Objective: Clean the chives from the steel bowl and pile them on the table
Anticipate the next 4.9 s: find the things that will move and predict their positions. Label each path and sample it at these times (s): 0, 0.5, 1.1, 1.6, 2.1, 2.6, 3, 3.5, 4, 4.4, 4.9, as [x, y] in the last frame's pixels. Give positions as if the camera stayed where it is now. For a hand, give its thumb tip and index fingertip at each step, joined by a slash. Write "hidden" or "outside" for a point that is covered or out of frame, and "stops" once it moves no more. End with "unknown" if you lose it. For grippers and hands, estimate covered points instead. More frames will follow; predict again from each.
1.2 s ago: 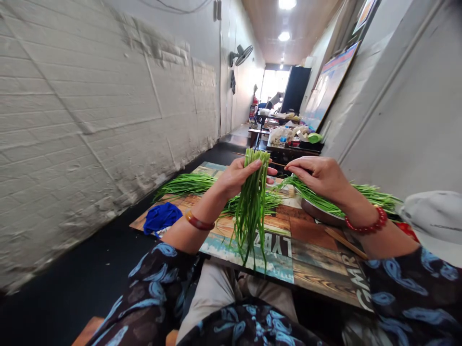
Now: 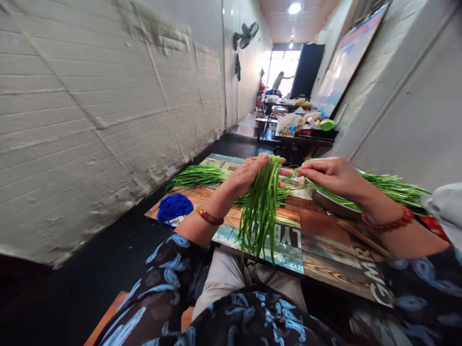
bunch of chives on a skewer: [262, 199] [270, 208] [270, 212] [277, 150] [266, 133] [213, 128] [178, 125] [202, 175] stops
left hand: [271, 155]/[286, 159] [275, 166]/[295, 174] [276, 175]/[295, 182] [240, 182]/[241, 175] [219, 211]/[221, 209] [186, 187]/[191, 184] [217, 215]/[221, 217] [222, 217]/[225, 220] [222, 217]/[224, 220] [214, 212]/[218, 214] [223, 185]/[224, 183]
right hand: [301, 173]/[299, 181] [311, 189]/[308, 189] [309, 194]/[307, 195] [326, 129]/[323, 136] [301, 112]/[298, 116] unknown

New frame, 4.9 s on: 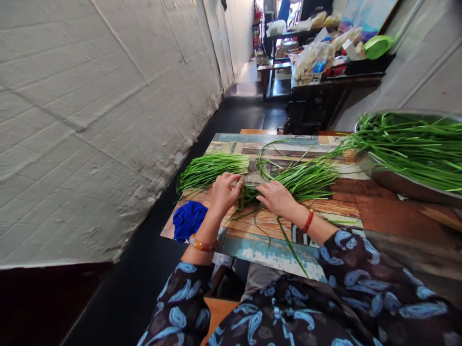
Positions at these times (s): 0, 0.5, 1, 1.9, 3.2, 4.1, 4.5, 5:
left hand: [240, 182]/[241, 178] [247, 185]/[243, 186] [253, 195]/[253, 189] [292, 196]/[293, 167] [368, 218]/[362, 210] [351, 214]/[345, 214] [351, 210]/[345, 214] [354, 214]/[346, 218]
right hand: [257, 197]/[256, 192] [265, 196]/[268, 195] [293, 209]/[286, 200] [387, 229]/[375, 221] [375, 227]/[371, 215] [368, 221]/[357, 216] [369, 216]/[359, 215] [362, 217]/[356, 219]

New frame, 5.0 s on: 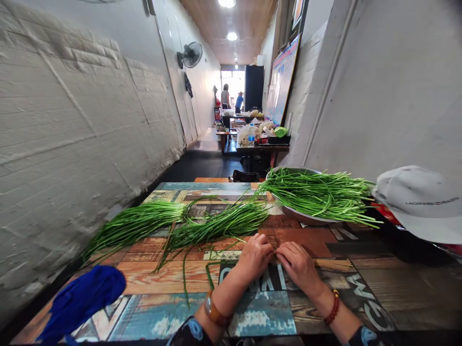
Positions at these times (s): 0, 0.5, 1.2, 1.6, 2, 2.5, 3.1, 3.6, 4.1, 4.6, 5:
bamboo skewer: hidden hidden [278, 250] [257, 231] [266, 232] [258, 234] [290, 256] [292, 263] [285, 257] [278, 259] [275, 258]
single chive stalk: hidden hidden hidden hidden hidden hidden [237, 230] [233, 188] [245, 232] [245, 230] [244, 235]
left hand: [274, 252]/[270, 258] [272, 250]/[268, 254] [259, 238]/[258, 245] [228, 217]/[229, 223] [232, 218]/[233, 226] [243, 221]/[244, 222] [248, 239]/[249, 243] [238, 171]/[227, 172] [259, 230]/[257, 232] [255, 228]/[253, 231] [255, 229]/[254, 232]
right hand: [279, 254]/[277, 257] [278, 252]/[275, 254] [271, 247]/[272, 249] [290, 242]/[290, 246] [302, 245]/[296, 240] [260, 231]/[256, 231] [278, 218]/[276, 216] [278, 222]/[276, 219] [273, 233]/[265, 224] [261, 236]/[254, 234] [259, 240]/[253, 235]

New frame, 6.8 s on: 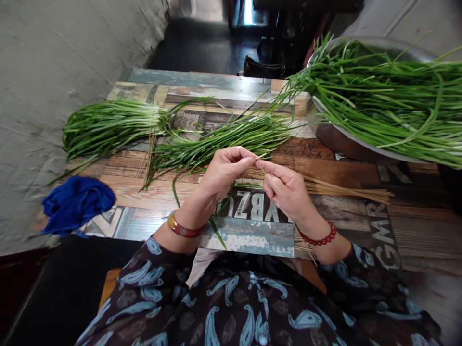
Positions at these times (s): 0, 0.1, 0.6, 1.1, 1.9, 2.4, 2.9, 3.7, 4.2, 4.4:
single chive stalk: [243, 171] [242, 170] [240, 171] [239, 172] [240, 174] [245, 178] [239, 187] stops
single chive stalk: hidden hidden hidden hidden hidden hidden [237, 156] [241, 161] [234, 162] [241, 165]
left hand: [261, 160]/[256, 163] [261, 160]/[256, 163] [259, 162]/[255, 165] [257, 163]/[255, 169] [258, 160]/[256, 168] [266, 167]/[259, 175] [248, 155]/[251, 157] [252, 157]/[252, 155] [251, 154]/[252, 159] [255, 159]/[255, 163]
right hand: [262, 175]/[250, 164] [262, 175]/[251, 164] [261, 174]/[254, 166] [260, 175]/[255, 172] [260, 173]/[259, 175] [259, 170]/[263, 176] [254, 181]/[257, 178] [262, 175]/[264, 172] [263, 174]/[257, 169] [263, 174]/[257, 170]

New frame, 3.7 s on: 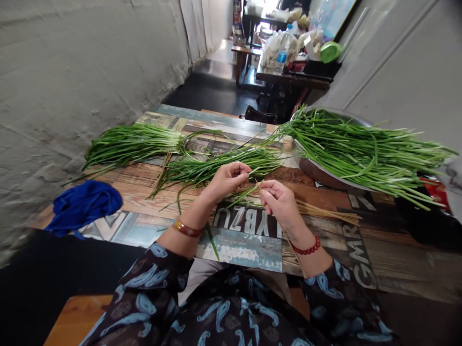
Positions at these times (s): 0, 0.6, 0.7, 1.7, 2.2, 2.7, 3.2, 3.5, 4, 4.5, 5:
single chive stalk: [242, 179] [237, 179] [242, 181] [246, 182] [245, 183] [245, 183] [244, 185] [246, 190] [243, 191] [239, 196] [244, 195]
left hand: [251, 176]/[251, 175] [251, 174]/[251, 178] [253, 177]/[253, 181] [257, 180]/[257, 183] [256, 180]/[256, 184] [257, 180]/[257, 184] [257, 179]/[255, 184] [260, 184]/[255, 190] [260, 185]/[254, 193] [246, 173]/[247, 174] [246, 170]/[245, 174]

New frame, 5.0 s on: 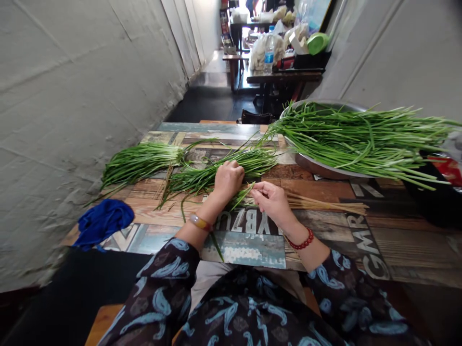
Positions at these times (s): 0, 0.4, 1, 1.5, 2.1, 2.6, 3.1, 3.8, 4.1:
single chive stalk: hidden [232, 178] [236, 186] [236, 185] [236, 186] [238, 188] stops
left hand: [242, 173]/[242, 177] [244, 176]/[242, 180] [247, 182]/[247, 184] [246, 181]/[247, 184] [246, 182]/[247, 186] [248, 184]/[249, 190] [246, 183]/[247, 188] [249, 186]/[247, 193] [251, 188]/[247, 196]

